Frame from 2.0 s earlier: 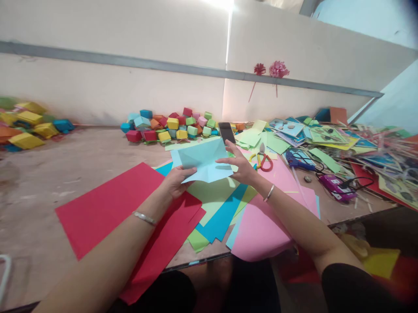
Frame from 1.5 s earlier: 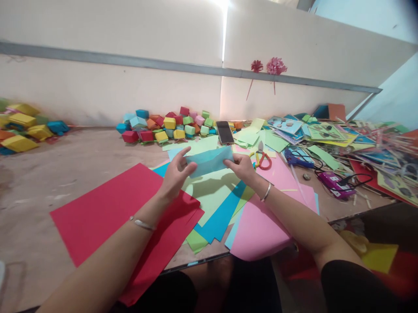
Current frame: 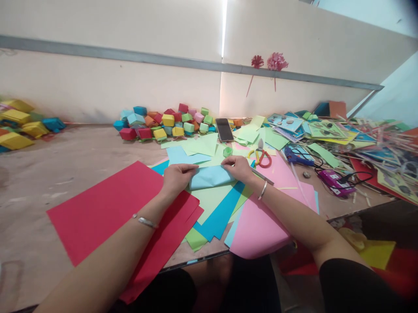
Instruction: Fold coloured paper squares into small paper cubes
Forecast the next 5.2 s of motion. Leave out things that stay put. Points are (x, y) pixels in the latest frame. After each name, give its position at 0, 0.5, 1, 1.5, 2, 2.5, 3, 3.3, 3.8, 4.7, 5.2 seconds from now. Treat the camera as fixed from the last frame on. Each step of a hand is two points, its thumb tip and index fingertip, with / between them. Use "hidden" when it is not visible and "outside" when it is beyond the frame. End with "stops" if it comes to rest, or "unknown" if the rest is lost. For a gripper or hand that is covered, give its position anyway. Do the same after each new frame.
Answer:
left hand: (196, 170)/(198, 167) (195, 171)/(199, 169) (200, 175)/(207, 177) (218, 188)/(210, 176) (220, 190)/(212, 175) (215, 184)/(211, 171) (196, 168)/(199, 167) (195, 169)/(198, 171) (196, 171)/(200, 175) (210, 175)/(208, 176) (201, 178)/(211, 172)
right hand: (224, 165)/(220, 166) (225, 168)/(221, 170) (225, 167)/(221, 170) (224, 168)/(221, 170) (224, 169)/(222, 170) (225, 168)/(222, 170) (230, 160)/(220, 155) (228, 165)/(224, 166) (227, 167)/(223, 168) (222, 166)/(220, 167) (217, 183)/(215, 184)

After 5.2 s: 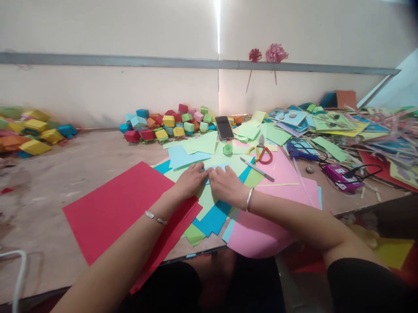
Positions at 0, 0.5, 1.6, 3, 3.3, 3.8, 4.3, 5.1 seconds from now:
light blue paper square: (211, 173) (217, 173) (208, 174) (204, 166) (204, 166) (203, 164) stops
left hand: (200, 176)/(211, 170) (200, 176)/(212, 169) (185, 163)/(192, 154) (201, 175)/(202, 167) (200, 175)/(203, 167) (198, 176)/(205, 174) (196, 181)/(208, 180) (209, 183)/(210, 181)
right hand: (215, 180)/(214, 181) (237, 186)/(238, 192) (225, 164)/(219, 163) (215, 171)/(217, 172) stops

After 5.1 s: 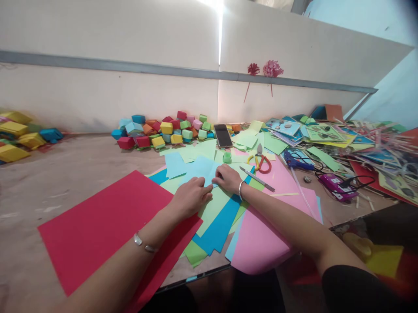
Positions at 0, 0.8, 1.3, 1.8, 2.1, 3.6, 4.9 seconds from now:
left hand: (209, 194)/(210, 191) (208, 195)/(208, 193) (208, 191)/(202, 197) (210, 190)/(210, 187) (206, 187)/(205, 190) (210, 190)/(213, 189) (212, 192)/(213, 192)
right hand: (212, 180)/(216, 178) (224, 182)/(230, 179) (224, 182)/(229, 180) (235, 171)/(222, 164) (226, 178)/(222, 181) (214, 179)/(221, 178) (224, 181)/(228, 175)

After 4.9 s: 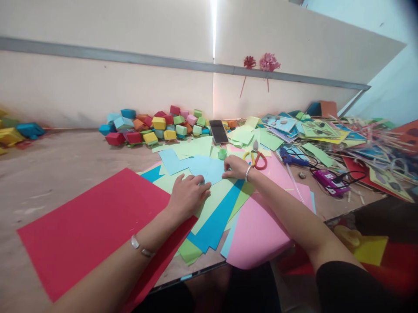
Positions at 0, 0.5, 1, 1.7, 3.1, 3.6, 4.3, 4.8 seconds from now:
left hand: (207, 189)/(209, 189) (209, 192)/(211, 191) (204, 192)/(205, 197) (196, 182)/(198, 181) (202, 191)/(201, 197) (197, 195)/(198, 203) (202, 190)/(204, 197) (206, 192)/(207, 195)
right hand: (220, 178)/(224, 171) (222, 176)/(226, 173) (216, 180)/(220, 173) (226, 167)/(215, 165) (214, 175)/(221, 176) stops

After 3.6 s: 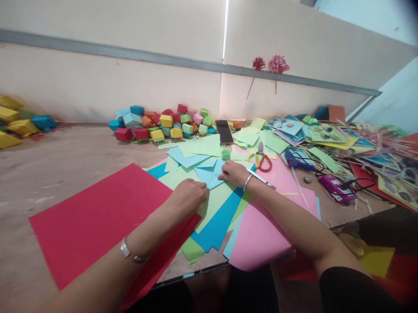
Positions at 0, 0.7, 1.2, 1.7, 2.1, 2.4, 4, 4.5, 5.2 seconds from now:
left hand: (201, 194)/(201, 202) (206, 189)/(207, 197) (210, 192)/(211, 195) (210, 190)/(212, 194) (214, 191)/(217, 187) (212, 191)/(211, 195) (200, 187)/(199, 194) unknown
right hand: (217, 177)/(223, 176) (217, 178)/(223, 176) (217, 177)/(222, 175) (216, 184)/(223, 172) (230, 177)/(236, 172) (230, 177)/(235, 173) (218, 191)/(217, 188) (216, 176)/(219, 178) (214, 175)/(217, 177)

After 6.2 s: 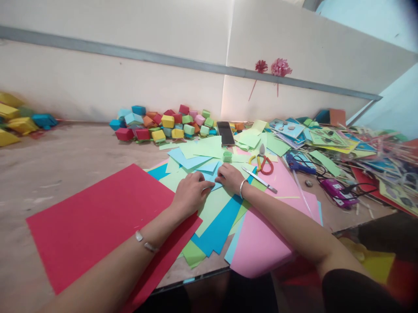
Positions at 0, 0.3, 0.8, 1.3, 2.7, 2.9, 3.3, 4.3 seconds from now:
left hand: (210, 187)/(213, 185) (209, 187)/(213, 185) (210, 189)/(221, 184) (203, 188)/(214, 192) (195, 193)/(207, 198) (201, 195)/(208, 199) (210, 196)/(208, 191) (196, 166)/(191, 171)
right hand: (215, 178)/(218, 178) (218, 184)/(224, 178) (227, 184)/(224, 181) (228, 183)/(223, 182) (232, 182)/(226, 181) (231, 182)/(224, 182) (229, 183)/(225, 184) (218, 175)/(219, 178)

